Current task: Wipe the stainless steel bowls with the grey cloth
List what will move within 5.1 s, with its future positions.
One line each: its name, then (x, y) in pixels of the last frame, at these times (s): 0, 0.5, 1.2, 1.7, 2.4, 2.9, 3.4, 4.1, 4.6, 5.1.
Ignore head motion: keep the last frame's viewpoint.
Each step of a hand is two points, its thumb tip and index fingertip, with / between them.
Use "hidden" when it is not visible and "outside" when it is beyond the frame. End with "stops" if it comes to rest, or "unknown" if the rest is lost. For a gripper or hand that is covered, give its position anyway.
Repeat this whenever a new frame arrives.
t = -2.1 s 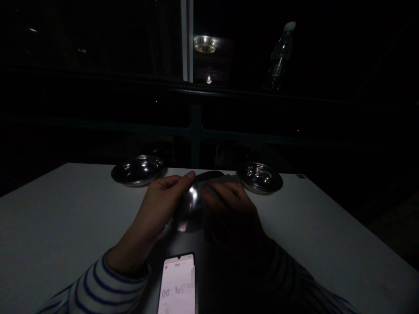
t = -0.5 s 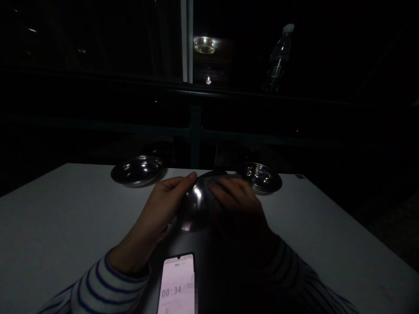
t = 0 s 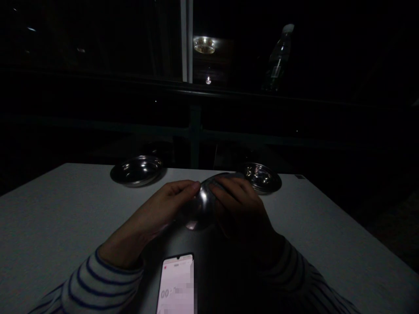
grey cloth: (221, 178) (219, 188) (223, 179) (215, 184) (221, 181) (223, 179) (224, 178) (227, 188) (223, 180) (231, 179)
left hand: (205, 187)/(207, 198) (198, 177)/(196, 193) (201, 179)/(199, 195) (200, 178)/(200, 188) (200, 181)/(199, 191) (196, 175)/(193, 192) (195, 175)/(192, 190) (194, 174)/(193, 189) (201, 177)/(197, 194) (206, 182)/(215, 187)
right hand: (212, 208)/(206, 187) (225, 193)/(217, 178) (212, 207)/(205, 188) (217, 202)/(210, 184) (207, 216)/(199, 193) (206, 217)/(199, 195) (209, 216)/(202, 195) (232, 186)/(225, 173) (203, 220)/(195, 199) (238, 183)/(229, 171)

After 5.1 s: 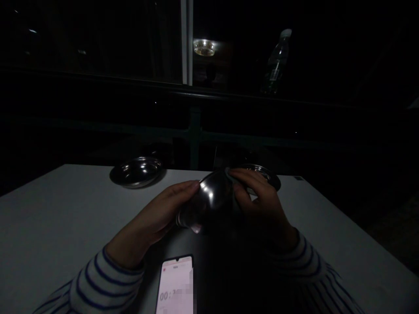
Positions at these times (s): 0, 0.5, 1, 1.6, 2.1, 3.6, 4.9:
grey cloth: (230, 181) (221, 184) (222, 184) (227, 187) (227, 189) (216, 186) (218, 184)
left hand: (205, 184)/(214, 189) (199, 179)/(200, 193) (196, 178)/(196, 193) (197, 177)/(197, 194) (202, 180)/(202, 194) (196, 178)/(194, 193) (195, 177)/(195, 192)
right hand: (236, 185)/(228, 173) (224, 194)/(218, 180) (227, 193)/(219, 180) (232, 187)/(224, 174) (232, 188)/(223, 176) (218, 201)/(211, 186) (221, 198)/(214, 184)

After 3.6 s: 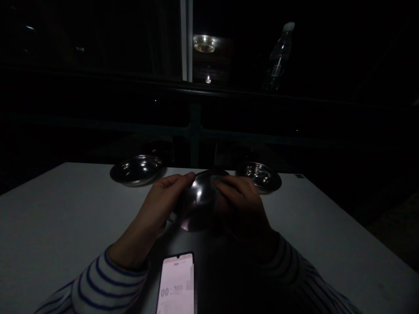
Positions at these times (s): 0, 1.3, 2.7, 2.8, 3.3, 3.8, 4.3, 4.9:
grey cloth: (217, 183) (218, 182) (222, 177) (223, 177) (220, 179) (219, 181) (222, 177) (220, 180)
left hand: (197, 176)/(194, 190) (196, 174)/(195, 190) (202, 179)/(202, 191) (203, 180)/(202, 191) (203, 183)/(209, 185) (202, 184)/(208, 184) (203, 183)/(205, 185) (200, 176)/(198, 193)
right hand: (219, 198)/(212, 183) (221, 195)/(214, 181) (214, 204)/(206, 187) (212, 206)/(206, 189) (223, 194)/(216, 182) (223, 194)/(215, 183) (213, 203)/(207, 188) (214, 204)/(208, 187)

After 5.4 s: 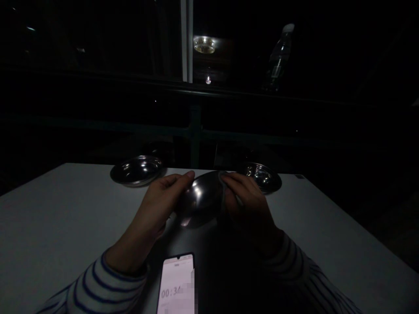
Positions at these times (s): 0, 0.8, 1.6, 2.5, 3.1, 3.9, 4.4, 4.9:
grey cloth: (223, 186) (221, 182) (223, 178) (221, 178) (225, 176) (218, 179) (225, 189) (221, 179)
left hand: (197, 173)/(196, 189) (204, 182)/(203, 187) (203, 185)/(207, 187) (202, 180)/(202, 186) (205, 186)/(210, 189) (198, 176)/(196, 191) (196, 173)/(195, 192) (200, 177)/(196, 194)
right hand: (227, 192)/(219, 178) (224, 195)/(216, 181) (225, 196)/(215, 183) (221, 198)/(212, 182) (218, 204)/(208, 186) (222, 197)/(212, 182) (229, 192)/(219, 179) (220, 200)/(211, 185)

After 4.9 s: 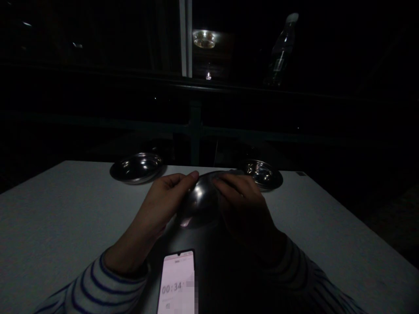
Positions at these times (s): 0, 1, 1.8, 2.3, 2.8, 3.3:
stainless steel bowl: (202, 200) (201, 198) (203, 194) (201, 201) (209, 203) (207, 187)
grey cloth: (221, 176) (224, 174) (228, 177) (227, 170) (239, 166) (239, 181)
left hand: (200, 174)/(196, 192) (195, 171)/(195, 183) (192, 168)/(193, 178) (198, 172)/(201, 185) (199, 171)/(201, 184) (184, 164)/(192, 168)
right hand: (220, 197)/(211, 182) (221, 196)/(212, 179) (236, 184)/(224, 169) (217, 203)/(205, 185) (228, 198)/(214, 176) (244, 178)/(233, 157)

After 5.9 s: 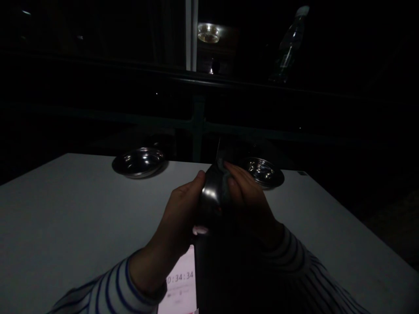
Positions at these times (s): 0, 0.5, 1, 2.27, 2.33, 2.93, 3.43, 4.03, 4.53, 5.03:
stainless steel bowl: (211, 199) (209, 198) (207, 198) (200, 167) (201, 166) (210, 200) (201, 198) (214, 190) (213, 192) (207, 193)
grey cloth: (223, 181) (213, 183) (224, 171) (229, 178) (232, 174) (231, 168) (222, 173) (257, 175) (238, 164) (214, 180)
right hand: (229, 184)/(219, 166) (194, 223)/(180, 209) (220, 193)/(211, 173) (206, 218)/(193, 207) (214, 214)/(204, 198) (237, 184)/(223, 161) (199, 215)/(190, 193) (264, 165)/(262, 156) (242, 180)/(237, 167) (215, 198)/(209, 181)

